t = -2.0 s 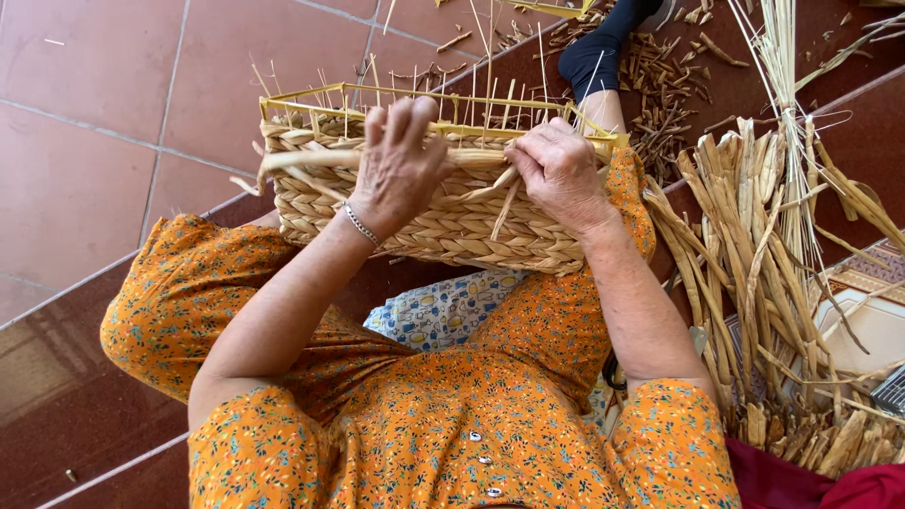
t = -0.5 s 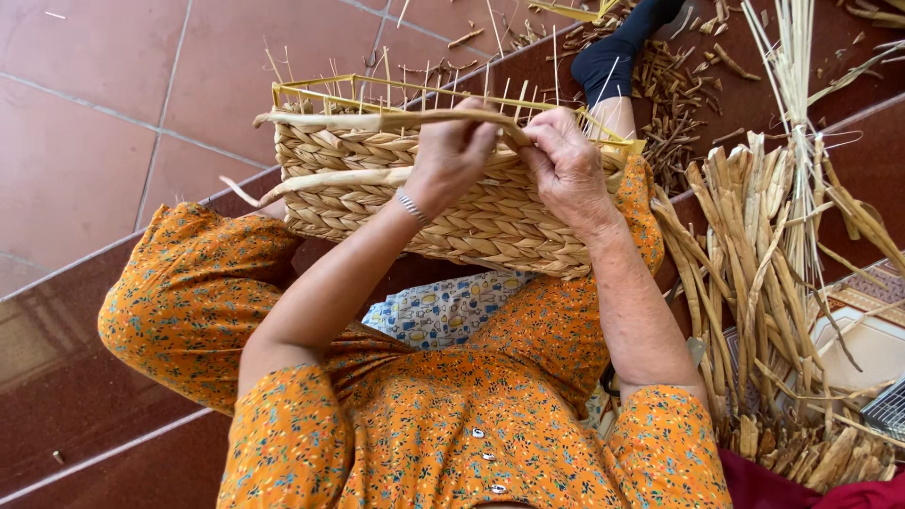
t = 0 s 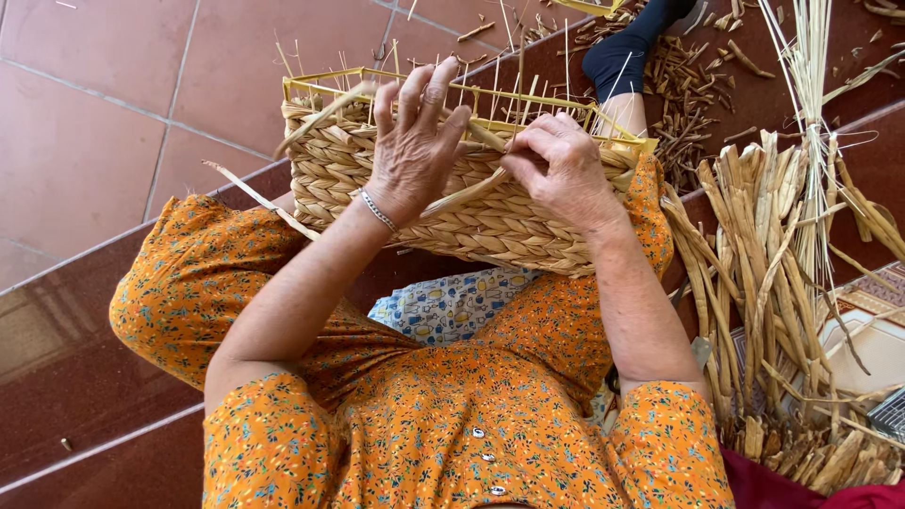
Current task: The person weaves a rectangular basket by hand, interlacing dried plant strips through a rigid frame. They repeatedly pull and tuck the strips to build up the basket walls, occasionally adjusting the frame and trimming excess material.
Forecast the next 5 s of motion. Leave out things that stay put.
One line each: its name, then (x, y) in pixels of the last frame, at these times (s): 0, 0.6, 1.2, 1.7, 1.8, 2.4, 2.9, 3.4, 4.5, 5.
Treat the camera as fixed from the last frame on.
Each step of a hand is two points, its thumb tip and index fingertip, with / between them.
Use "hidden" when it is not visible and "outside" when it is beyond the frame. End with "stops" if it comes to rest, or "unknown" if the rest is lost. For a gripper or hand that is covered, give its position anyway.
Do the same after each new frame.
woven rectangular basket: (464, 177) (461, 177) (464, 180) (468, 178) (468, 179) (462, 174) (463, 178) (463, 174) (450, 205) (450, 197)
thick dried plant strip: (346, 99) (327, 176) (368, 95) (361, 77) (347, 41) (327, 199) (365, 219) stops
thin dried plant strip: (438, 206) (438, 206) (335, 164) (404, 264) (427, 265) (430, 228) (386, 207) (489, 116) (496, 145) (443, 134)
left hand: (460, 140)/(464, 121) (437, 159)/(426, 145) (458, 157)/(467, 138) (485, 173)/(478, 171) (485, 175)/(483, 172) (428, 166)/(418, 163) (440, 167)/(448, 145) (465, 140)/(461, 129) (461, 170)/(482, 175) (432, 133)/(422, 117)
right hand: (512, 155)/(516, 147) (503, 125)/(516, 126) (503, 150)/(500, 137) (497, 136)/(498, 128) (491, 142)/(492, 133) (493, 127)/(500, 136) (487, 131)/(479, 126) (486, 154)/(482, 146) (443, 205)/(467, 170) (482, 187)/(489, 165)

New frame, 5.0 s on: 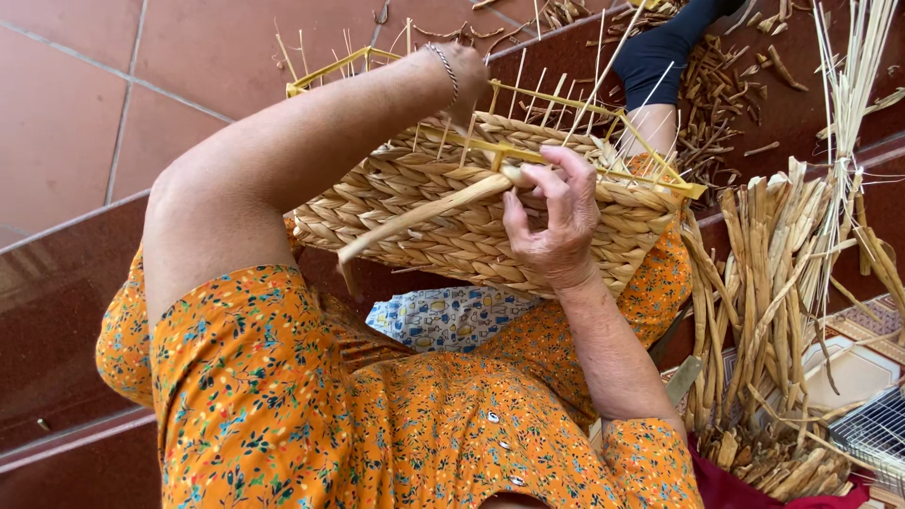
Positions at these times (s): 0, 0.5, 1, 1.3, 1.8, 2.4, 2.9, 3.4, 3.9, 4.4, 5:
woven rectangular basket: (474, 198) (474, 190) (480, 193) (489, 197) (490, 196) (481, 182) (472, 175) (469, 167) (470, 159) (483, 156) (482, 133)
thin dried plant strip: (467, 130) (440, 129) (444, 125) (265, 50) (339, 76) (407, 116) (395, 150) (393, 122) (388, 110) (393, 146) (369, 121)
left hand: (459, 129)/(449, 111) (405, 101)/(397, 71) (453, 127)/(448, 124) (452, 114)/(440, 123) (448, 121)/(436, 115) (478, 155)/(467, 163) (400, 166)/(381, 157) (365, 131)/(349, 127) (365, 115)/(347, 127) (369, 149)/(353, 167) (360, 136)/(357, 132)
right hand: (514, 194)/(528, 174) (507, 171)/(507, 156) (524, 181)/(520, 171) (656, 203)/(665, 194) (648, 208)/(675, 189) (662, 205)/(688, 183) (652, 193)/(678, 170) (648, 174)/(639, 170) (674, 203)/(686, 168) (677, 127)/(698, 100) (728, 241)/(736, 239)

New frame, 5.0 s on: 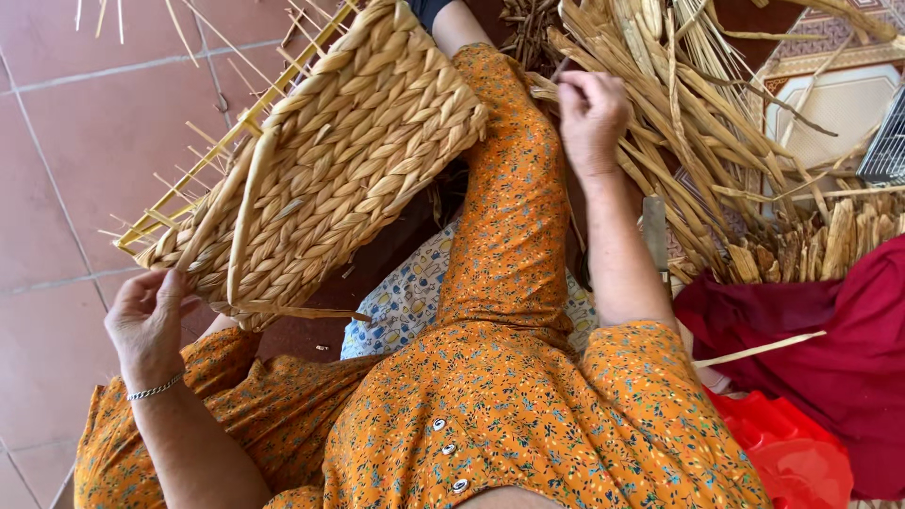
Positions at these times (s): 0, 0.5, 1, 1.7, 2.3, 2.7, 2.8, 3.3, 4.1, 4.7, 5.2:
woven rectangular basket: (318, 156) (328, 151) (328, 151) (328, 151) (328, 151) (328, 151) (328, 151) (328, 151) (328, 151) (370, 169) (364, 175)
long dried plant strip: (549, 91) (553, 111) (418, 195) (367, 250) (387, 250) (371, 242) (372, 246) (345, 251) (97, 372) (78, 438) (165, 335)
thick dried plant strip: (247, 212) (247, 212) (247, 212) (247, 212) (247, 212) (247, 212) (247, 212) (247, 212) (247, 212) (328, 255) (331, 267)
thin dried plant strip: (198, 240) (176, 245) stops
left hand: (174, 274)/(173, 271) (287, 228)/(283, 218) (283, 205)/(290, 179) (275, 255)/(264, 230) (300, 232)/(305, 225) (243, 240)/(250, 214) (237, 226)/(251, 210) (102, 228)/(136, 227) outside (173, 248)/(155, 237) (254, 202)/(240, 197)
right hand: (558, 87)/(562, 79) (557, 107)/(556, 108) (380, 206)/(372, 192) (287, 250)/(282, 233) (299, 240)/(299, 248) (294, 228)/(291, 224) (285, 240)/(290, 233) (269, 271)/(298, 260) (356, 283)/(365, 277) (266, 201)/(246, 197) (250, 209)/(235, 206)

